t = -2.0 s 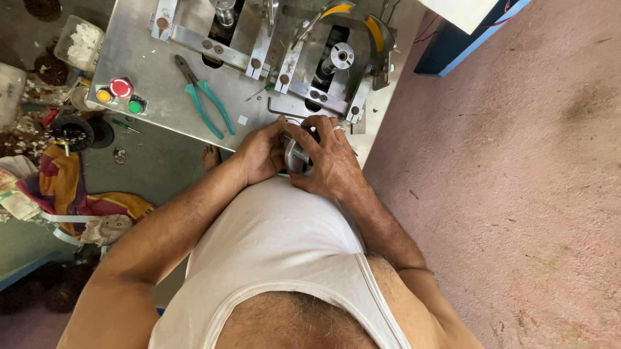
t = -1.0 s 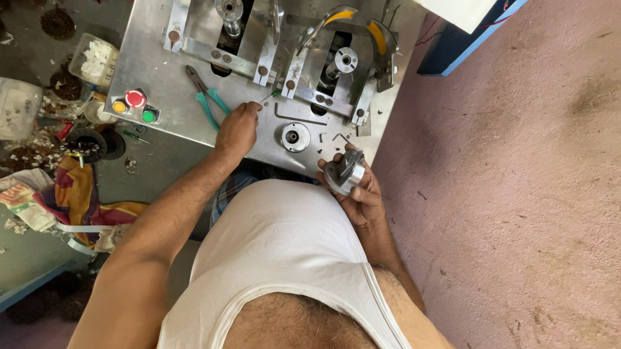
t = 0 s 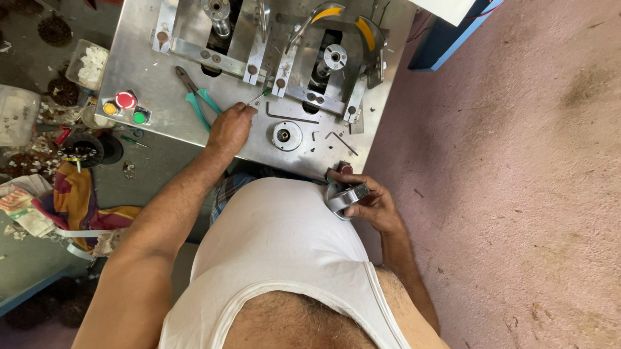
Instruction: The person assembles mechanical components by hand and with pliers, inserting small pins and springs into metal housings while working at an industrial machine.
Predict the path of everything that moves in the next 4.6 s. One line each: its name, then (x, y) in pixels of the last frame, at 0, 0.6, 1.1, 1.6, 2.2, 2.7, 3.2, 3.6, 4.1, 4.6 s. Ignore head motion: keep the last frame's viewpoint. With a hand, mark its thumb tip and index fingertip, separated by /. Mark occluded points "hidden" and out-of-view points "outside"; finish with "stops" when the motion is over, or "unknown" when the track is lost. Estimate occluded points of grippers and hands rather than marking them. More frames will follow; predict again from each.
round steel housing with upright bracket: (345, 199) (347, 198) outside outside outside outside outside outside hidden hidden
round steel housing with two-hole flange and clamp: hidden hidden hidden outside outside outside outside outside (356, 52) (288, 130)
left hand: (247, 121)/(252, 112) (249, 124)/(248, 125) (245, 116)/(248, 115) (235, 101)/(239, 95) (234, 86)/(238, 84) (235, 85)/(241, 80) (234, 88)/(238, 82) (233, 97)/(240, 90) (257, 136)/(270, 120) (260, 125)/(265, 130)
right hand: (348, 213)/(344, 182) (349, 208)/(352, 187) outside outside outside outside unknown

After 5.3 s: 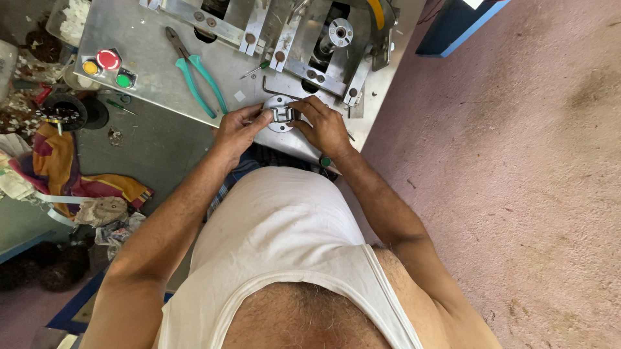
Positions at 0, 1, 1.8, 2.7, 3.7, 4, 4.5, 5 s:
round steel housing with two-hole flange and clamp: (280, 113) (284, 114) (288, 113) (291, 111) (293, 110) (294, 111) (297, 110) (301, 108)
left hand: (270, 116)/(269, 110) (277, 116)/(269, 111) (276, 117)/(270, 116) (291, 128)/(296, 131) (283, 134)/(302, 97) (279, 131)/(305, 100) (278, 131)/(306, 100) (283, 129)/(309, 98)
right hand: (289, 125)/(291, 105) (294, 123)/(293, 102) (295, 125)/(299, 99) (282, 163)/(278, 150) (305, 139)/(306, 133) (298, 138)/(302, 133) (292, 128)/(295, 123) (290, 129)/(298, 124)

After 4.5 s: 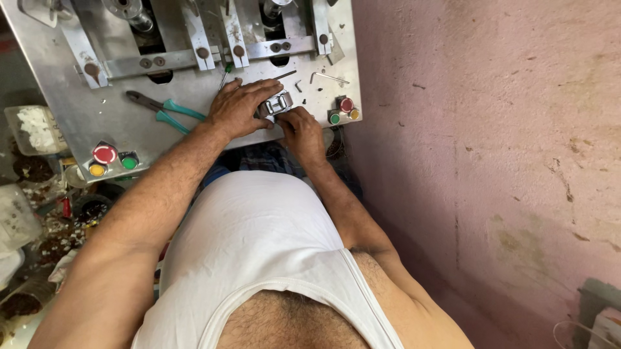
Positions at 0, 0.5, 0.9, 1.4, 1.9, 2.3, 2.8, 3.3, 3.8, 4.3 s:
small hex key: (329, 77) (329, 77) (329, 77) (323, 76) (304, 109) (293, 113) (294, 118) (290, 119) (289, 124) (290, 125)
right hand: (280, 124)/(281, 118) (280, 125)/(284, 116) (291, 111)/(298, 107) (331, 81)/(332, 76) (310, 103)/(311, 92) (290, 114)/(294, 109) (280, 119)/(286, 114) (278, 120)/(283, 113) (275, 119)/(289, 118) (276, 121)/(288, 119)

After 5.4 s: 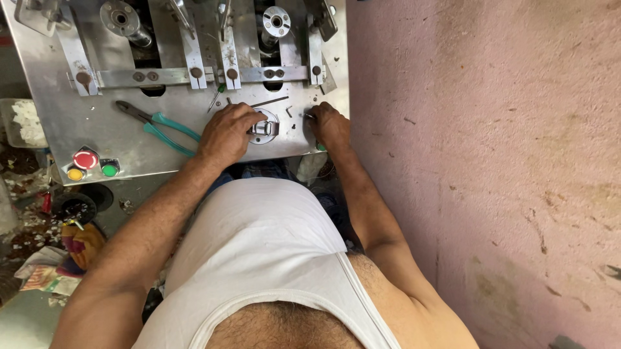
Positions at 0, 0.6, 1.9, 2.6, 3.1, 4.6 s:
small hex key: (310, 116) (285, 117) (278, 126) (274, 121) (277, 137) (271, 129)
left hand: (252, 138)/(264, 120) (277, 142)/(245, 108) (278, 146)/(247, 110) stops
right hand: (310, 123)/(313, 115) (277, 124)/(274, 117) (267, 127)/(265, 121) (267, 126)/(264, 118) (286, 139)/(284, 142) (272, 133)/(265, 124)

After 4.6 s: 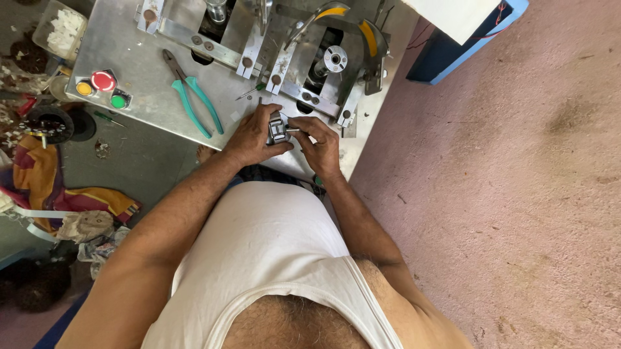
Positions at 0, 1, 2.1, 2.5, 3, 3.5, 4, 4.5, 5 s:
small hex key: (294, 130) (292, 128) (298, 126) (301, 119) hidden hidden hidden hidden (299, 130)
right hand: (293, 134)/(291, 123) (288, 128)/(289, 121) (284, 127)/(298, 127) (287, 130)/(291, 122) (312, 123)/(300, 111) (316, 126)/(298, 117) (304, 130)/(295, 124) (298, 132)/(300, 126) (300, 139)/(303, 131)

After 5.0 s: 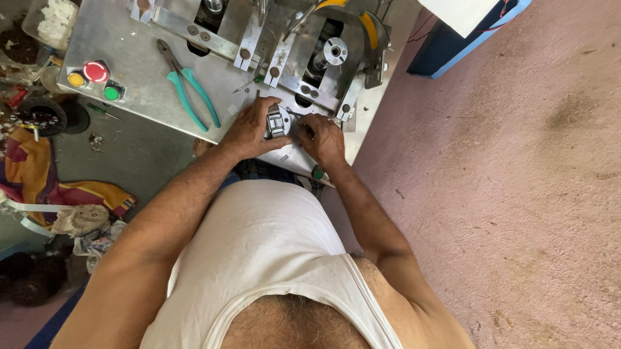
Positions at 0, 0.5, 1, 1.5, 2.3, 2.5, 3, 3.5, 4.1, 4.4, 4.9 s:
small hex key: (298, 124) (301, 124) hidden hidden hidden (296, 122) (285, 139) (274, 138) (263, 137) (260, 141) (268, 146)
left hand: (287, 145)/(276, 100) (287, 146)/(275, 100) (287, 146)/(276, 101) (287, 147)/(276, 101) (290, 144)/(276, 101) (283, 150)/(285, 100) (262, 147)/(278, 109) (253, 145)/(277, 111) (255, 142)/(273, 111) (257, 137)/(271, 112) (259, 144)/(277, 115)
right hand: (299, 133)/(302, 125) (303, 132)/(301, 124) (295, 122)/(295, 119) (293, 123)/(293, 121) (291, 122)/(294, 120) (298, 126)/(298, 120) (287, 145)/(290, 139) (269, 141)/(266, 134) (260, 140)/(264, 137) (259, 139)/(263, 142) (263, 143)/(268, 146)

